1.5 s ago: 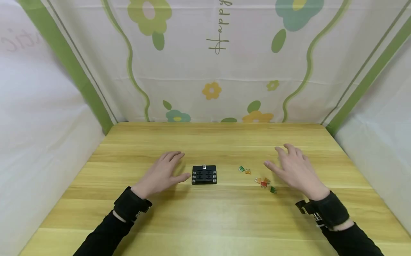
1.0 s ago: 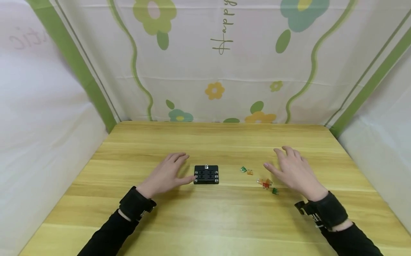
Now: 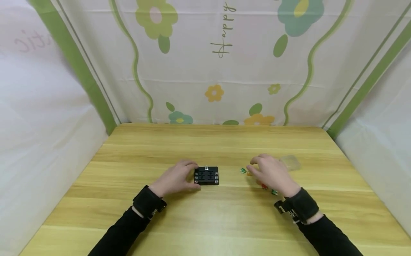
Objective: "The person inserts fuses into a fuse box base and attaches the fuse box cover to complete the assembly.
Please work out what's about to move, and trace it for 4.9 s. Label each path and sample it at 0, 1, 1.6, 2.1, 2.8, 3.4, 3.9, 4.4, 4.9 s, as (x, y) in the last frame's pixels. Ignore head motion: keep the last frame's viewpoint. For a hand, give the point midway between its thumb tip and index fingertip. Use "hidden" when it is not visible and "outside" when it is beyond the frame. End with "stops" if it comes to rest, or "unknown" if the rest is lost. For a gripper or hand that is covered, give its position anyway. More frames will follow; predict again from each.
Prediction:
green blade fuse: (243, 170) (243, 170) (241, 172) (241, 171) (240, 170) (240, 170) (239, 170) (238, 168) (235, 166)
left hand: (199, 179) (195, 186) (195, 188) (200, 183) (200, 183) (195, 189) (201, 182) stops
right hand: (249, 168) (247, 171) (247, 172) (245, 173) (242, 174) (246, 174) (243, 173) (241, 172) (236, 168)

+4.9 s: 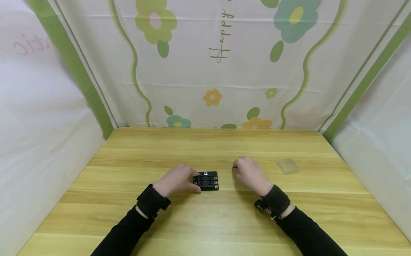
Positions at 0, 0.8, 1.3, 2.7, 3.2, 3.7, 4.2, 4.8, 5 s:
green blade fuse: (234, 169) (229, 168) (225, 169) (202, 174) (202, 175) (200, 175) hidden hidden hidden
right hand: (235, 171) (230, 170) (226, 171) (203, 176) (203, 177) (202, 176) stops

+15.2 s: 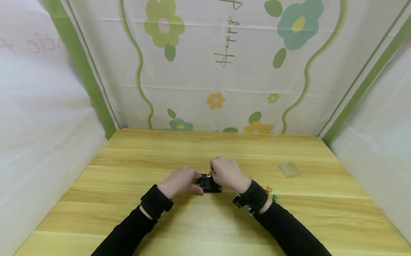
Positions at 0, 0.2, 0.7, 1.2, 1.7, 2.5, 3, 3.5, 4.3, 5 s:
right hand: (213, 174) (216, 173) (222, 172) (224, 172) (234, 172) (246, 174) (252, 178) (254, 178) stops

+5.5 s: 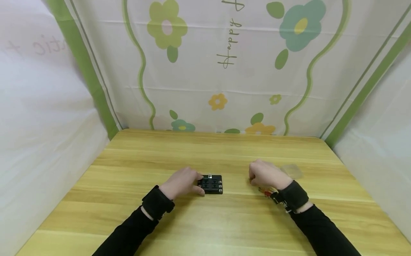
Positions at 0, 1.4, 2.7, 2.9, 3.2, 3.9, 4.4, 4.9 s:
orange blade fuse: hidden hidden (246, 172) (244, 172) (242, 171) (240, 171) (237, 172) (234, 174)
right hand: (258, 179) (255, 178) (249, 174) (246, 172) (243, 172) (240, 173) (238, 174) (235, 175)

